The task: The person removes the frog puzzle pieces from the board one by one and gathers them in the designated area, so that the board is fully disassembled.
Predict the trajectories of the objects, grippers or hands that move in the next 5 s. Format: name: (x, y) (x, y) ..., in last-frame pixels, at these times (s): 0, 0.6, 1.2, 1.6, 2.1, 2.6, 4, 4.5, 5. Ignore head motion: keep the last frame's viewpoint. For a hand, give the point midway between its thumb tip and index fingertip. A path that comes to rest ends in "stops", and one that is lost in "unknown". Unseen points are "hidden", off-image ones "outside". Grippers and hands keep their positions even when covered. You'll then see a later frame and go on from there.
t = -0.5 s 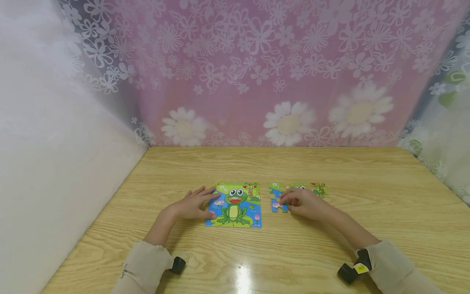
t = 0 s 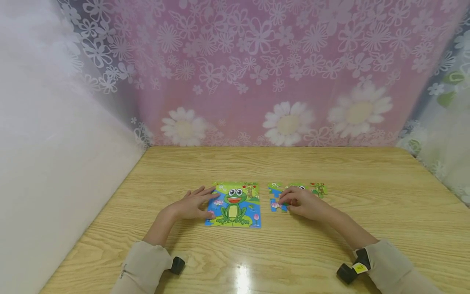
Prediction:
frog mouth puzzle piece: (234, 203) (234, 203) (234, 203) (234, 203) (234, 203) (234, 202) (263, 199) (284, 198) (297, 202)
right hand: (288, 206) (285, 209) (284, 208) (274, 202) (244, 202) (238, 203) (268, 199) (289, 199) (303, 202)

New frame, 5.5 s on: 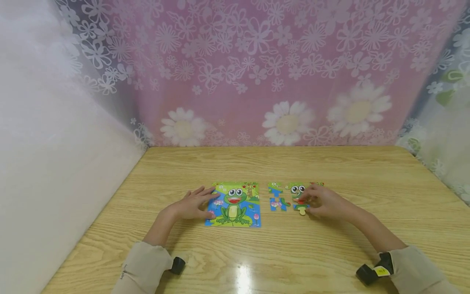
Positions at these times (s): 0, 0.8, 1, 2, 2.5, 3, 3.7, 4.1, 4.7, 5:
blue and green edge puzzle piece: (252, 203) (252, 203) (252, 203) (252, 203) (252, 203) (252, 202) (252, 201) (255, 199) (276, 198) (289, 197)
right hand: (307, 206) (306, 206) (306, 206) (288, 199) (256, 201) (252, 203) (252, 203) (257, 200) (280, 198) (293, 198)

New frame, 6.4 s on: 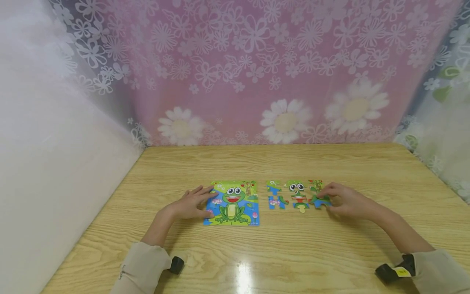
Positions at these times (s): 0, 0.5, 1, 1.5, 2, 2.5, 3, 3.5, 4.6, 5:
right hand: (326, 203) (326, 205) (326, 205) (323, 202) (294, 195) (257, 197) (231, 205) (225, 211) stops

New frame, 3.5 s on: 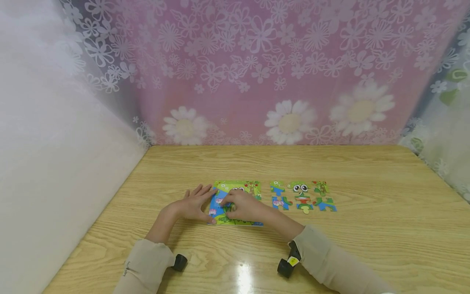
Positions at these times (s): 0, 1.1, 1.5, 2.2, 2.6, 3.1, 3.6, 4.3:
corner puzzle piece with lotus bud and frog foot: (217, 216) (217, 215) (219, 212) (244, 209) (264, 211) (280, 220) (282, 223) (282, 223)
right hand: (229, 211) (229, 209) (230, 208) (254, 205) (272, 206) (288, 215) (291, 219) (291, 220)

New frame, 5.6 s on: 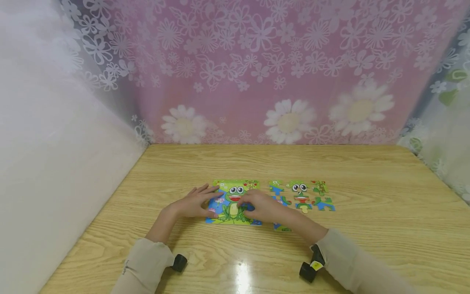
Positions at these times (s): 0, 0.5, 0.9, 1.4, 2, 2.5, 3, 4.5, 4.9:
frog belly puzzle piece: (234, 216) (234, 216) (234, 216) (235, 215) (234, 212) (247, 210) (270, 213) (306, 223) (306, 223)
right hand: (245, 209) (243, 210) (242, 213) (241, 212) (244, 210) (256, 209) (282, 212) (316, 223) (316, 224)

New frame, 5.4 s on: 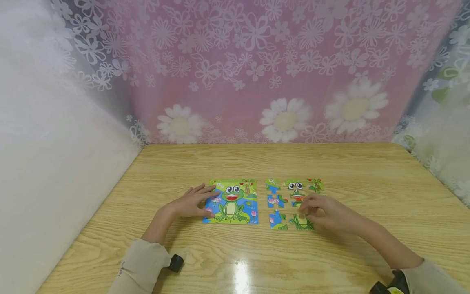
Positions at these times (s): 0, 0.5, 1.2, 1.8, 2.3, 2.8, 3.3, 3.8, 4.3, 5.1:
blue corner puzzle piece with pink bud: (250, 216) (250, 216) (250, 216) (250, 214) (250, 213) (254, 210) (277, 209) (301, 210) (321, 215) (329, 221)
right hand: (307, 215) (276, 206) (252, 210) (250, 212) (251, 211) (257, 209) (281, 209) (305, 210) (324, 215) (332, 222)

